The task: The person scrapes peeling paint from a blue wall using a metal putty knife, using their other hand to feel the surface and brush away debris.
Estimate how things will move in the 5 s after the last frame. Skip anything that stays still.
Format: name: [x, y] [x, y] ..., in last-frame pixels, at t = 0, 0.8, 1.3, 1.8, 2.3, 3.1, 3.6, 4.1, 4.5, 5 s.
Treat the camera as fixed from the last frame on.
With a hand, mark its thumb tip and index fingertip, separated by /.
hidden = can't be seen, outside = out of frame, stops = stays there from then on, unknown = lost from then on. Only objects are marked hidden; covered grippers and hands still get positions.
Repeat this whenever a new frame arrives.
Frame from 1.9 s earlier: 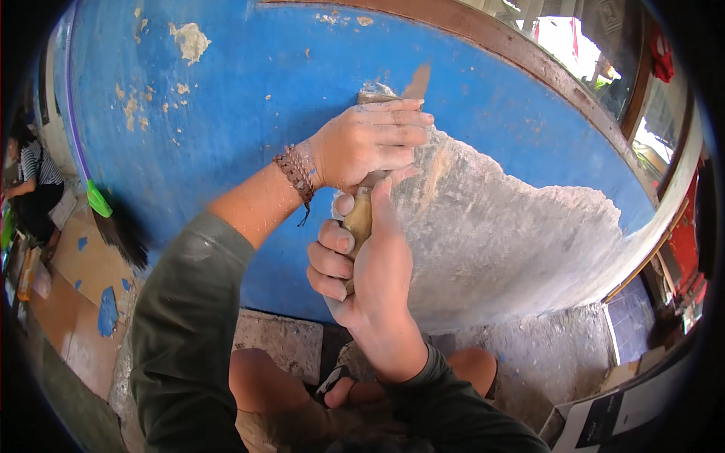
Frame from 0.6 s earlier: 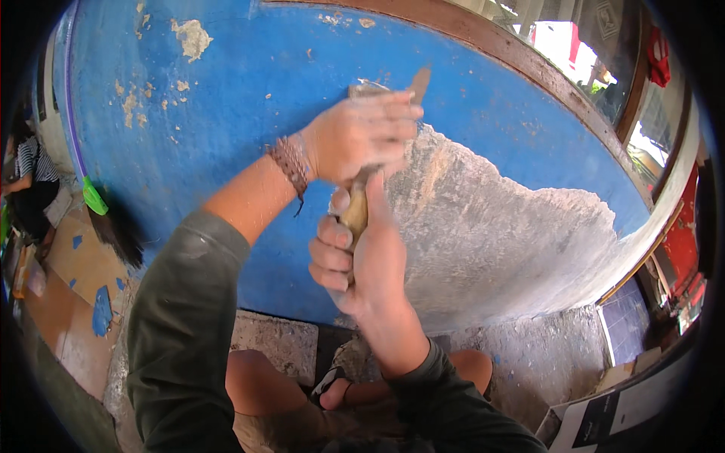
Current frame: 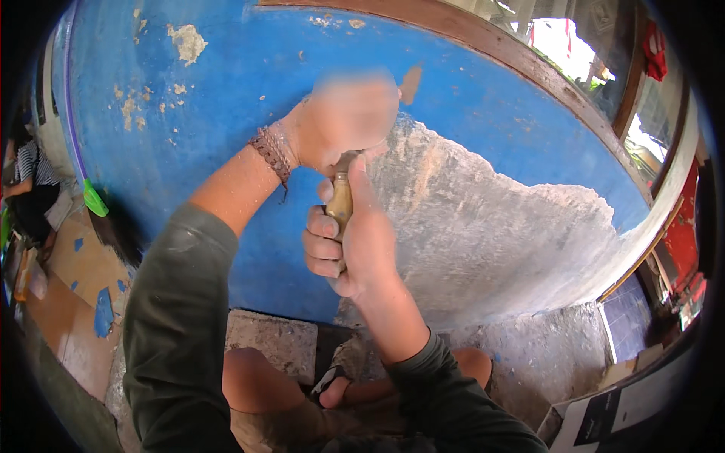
metal putty knife with wooden handle: [344, 168] [397, 239] [410, 270] [434, 259] [420, 273] [336, 270] [272, 269] [285, 291] [266, 305] [241, 323]
round metal bowl: hidden hidden hidden hidden hidden [194, 410] [193, 417] outside [188, 450] hidden
left hand: [373, 146]/[363, 136] [333, 211]/[356, 178] [363, 166]/[354, 119] [322, 249]/[342, 217] [303, 243]/[339, 222] [198, 361]/[192, 350] [176, 422]/[175, 429] outside [198, 374]/[193, 371] [236, 303]/[248, 313]
right hand: [360, 164]/[328, 195] [404, 256]/[375, 281] [414, 292]/[387, 306] [427, 274]/[402, 277] [402, 281]/[394, 296] [320, 257]/[324, 277] [280, 300]/[293, 299] [288, 312]/[302, 310] [303, 337]/[316, 329] [248, 345]/[255, 336]

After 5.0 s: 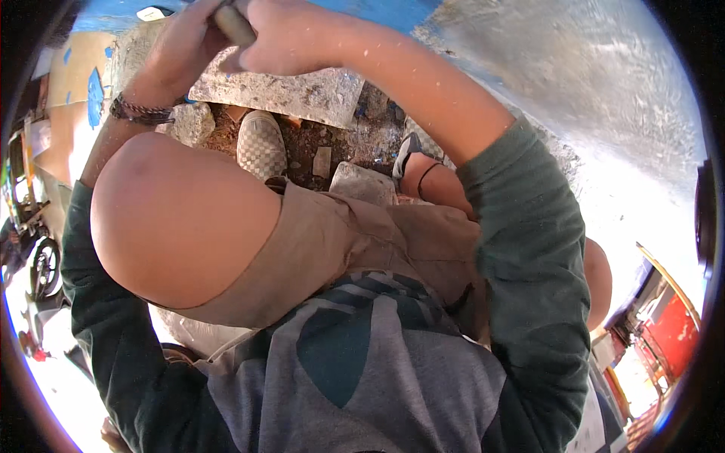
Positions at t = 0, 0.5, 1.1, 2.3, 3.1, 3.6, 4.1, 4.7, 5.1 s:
metal putty knife with wooden handle: [232, 23] [183, 77] [180, 17] outside outside hidden outside outside outside
small grey concrete block: [364, 185] [340, 174] hidden hidden hidden hidden hidden hidden hidden
left hand: outside/[252, 4] [186, 25]/[195, 41] [195, 21]/[190, 49] [363, 111]/[359, 94] [365, 219]/[377, 218] unknown
right hand: [236, 61]/[259, 42] [327, 186]/[357, 179] [327, 222]/[346, 215] [384, 28]/[387, 9] outside unknown

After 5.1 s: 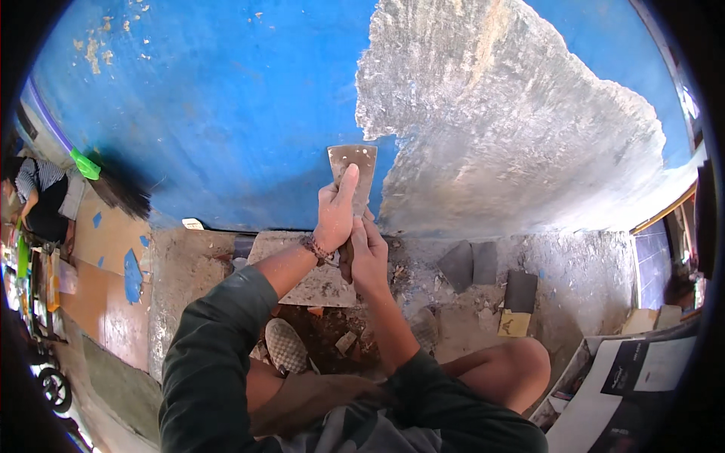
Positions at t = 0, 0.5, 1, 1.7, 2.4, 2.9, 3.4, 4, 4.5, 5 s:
metal putty knife with wooden handle: [356, 195] [363, 189] [361, 184] [360, 189] [355, 176] [358, 172] [357, 176] [365, 176] [376, 155] [377, 168]
left hand: [352, 163]/[364, 187] [357, 161]/[366, 180] [358, 157]/[369, 178] [357, 161]/[363, 183] [353, 145]/[364, 172] [356, 141]/[366, 168] [359, 138]/[364, 167] [364, 136]/[371, 163] [379, 119]/[382, 150] [381, 133]/[381, 161]
right hand: [360, 217]/[344, 212] [365, 210]/[353, 196] [366, 211]/[351, 207] [363, 212]/[349, 206] [357, 210]/[351, 188] [355, 209]/[346, 188] [352, 206]/[344, 184] [363, 203]/[354, 186] [377, 190]/[363, 176] [373, 201]/[358, 190]

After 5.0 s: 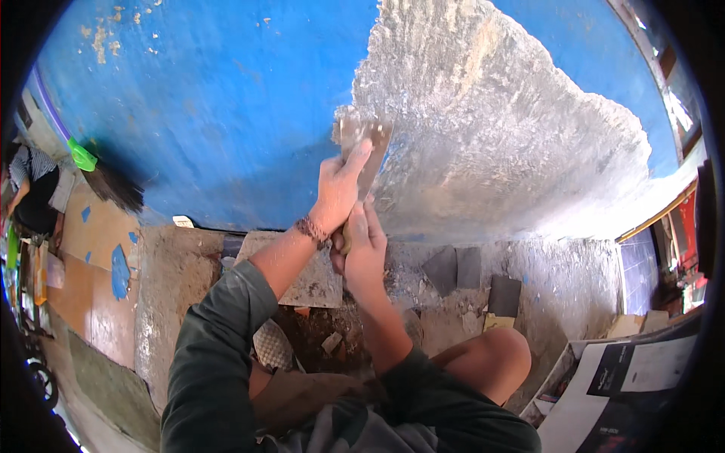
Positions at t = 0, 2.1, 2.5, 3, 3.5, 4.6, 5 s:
metal putty knife with wooden handle: [364, 172] [360, 204] [351, 184] [350, 180] [353, 172] [349, 181] [347, 172]
left hand: [369, 139]/[368, 166] [355, 180]/[356, 203] [344, 145]/[344, 176] [340, 139]/[337, 172] [347, 133]/[351, 160] [347, 142]/[354, 173] [345, 149]/[353, 191]
right hand: [359, 203]/[346, 193] [353, 233]/[342, 231] [349, 211]/[338, 200] [346, 207]/[330, 202] [348, 203]/[331, 201] [346, 205]/[333, 197] [345, 202]/[331, 189]

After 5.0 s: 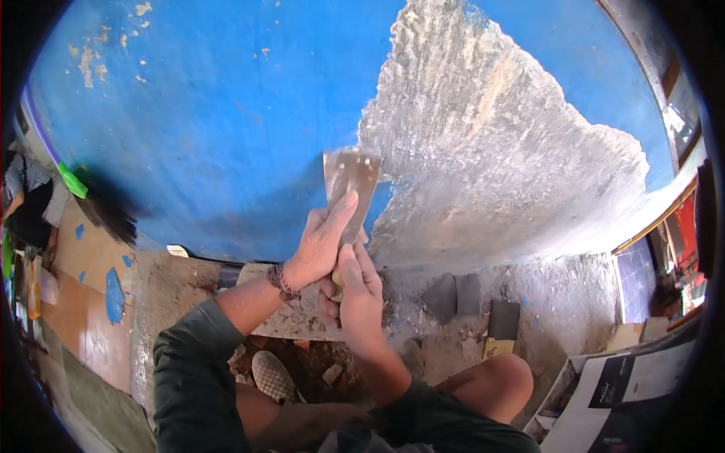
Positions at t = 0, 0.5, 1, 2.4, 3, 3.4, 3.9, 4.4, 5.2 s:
metal putty knife with wooden handle: [352, 215] [361, 201] [358, 219] [369, 217] [377, 186] [376, 184] [380, 205] [391, 174] [404, 162]
left hand: [351, 192]/[358, 234] [363, 189]/[370, 218] [366, 188]/[374, 217] [377, 187]/[384, 210] [381, 168]/[386, 196] [380, 165]/[387, 185] [390, 168]/[397, 182] [398, 139]/[393, 130] [412, 115]/[409, 143]
right hand: [351, 247]/[335, 232] [355, 244]/[344, 225] [359, 243]/[344, 230] [369, 242]/[355, 235] [376, 225]/[360, 216] [376, 222]/[361, 210] [384, 228]/[367, 223] [393, 203]/[373, 204] [411, 189]/[387, 191]

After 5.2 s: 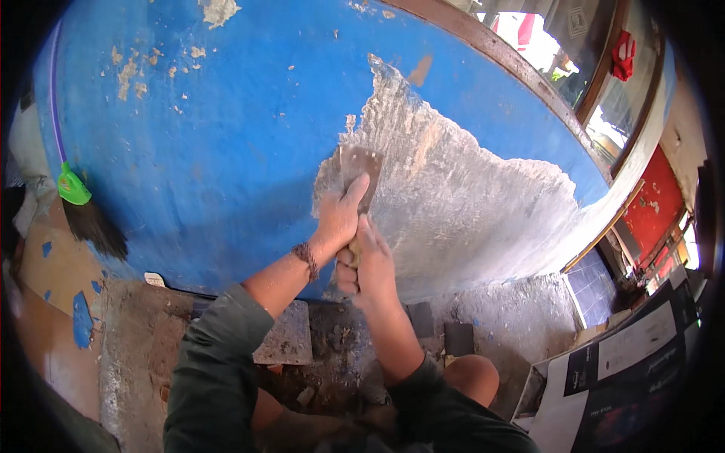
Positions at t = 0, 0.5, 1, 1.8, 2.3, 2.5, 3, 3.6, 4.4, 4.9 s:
metal putty knife with wooden handle: [361, 197] [365, 159] [370, 151] [374, 155] [366, 180] [370, 135] [367, 162] [375, 114] [364, 123] [344, 191]
left hand: [366, 165]/[364, 186] [370, 141]/[371, 154] [375, 128]/[377, 148] [376, 126]/[374, 145] [379, 137]/[372, 151] [381, 106]/[373, 129] [374, 125]/[364, 144] [382, 87]/[371, 108] [373, 104]/[361, 125] [356, 169]/[357, 179]
right hand: [367, 213]/[350, 216] [373, 188]/[356, 195] [377, 174]/[360, 182] [380, 174]/[361, 169] [384, 188]/[363, 184] [383, 157]/[363, 154] [374, 178]/[357, 177] [381, 137]/[364, 138] [371, 155]/[355, 166] [354, 218]/[340, 203]

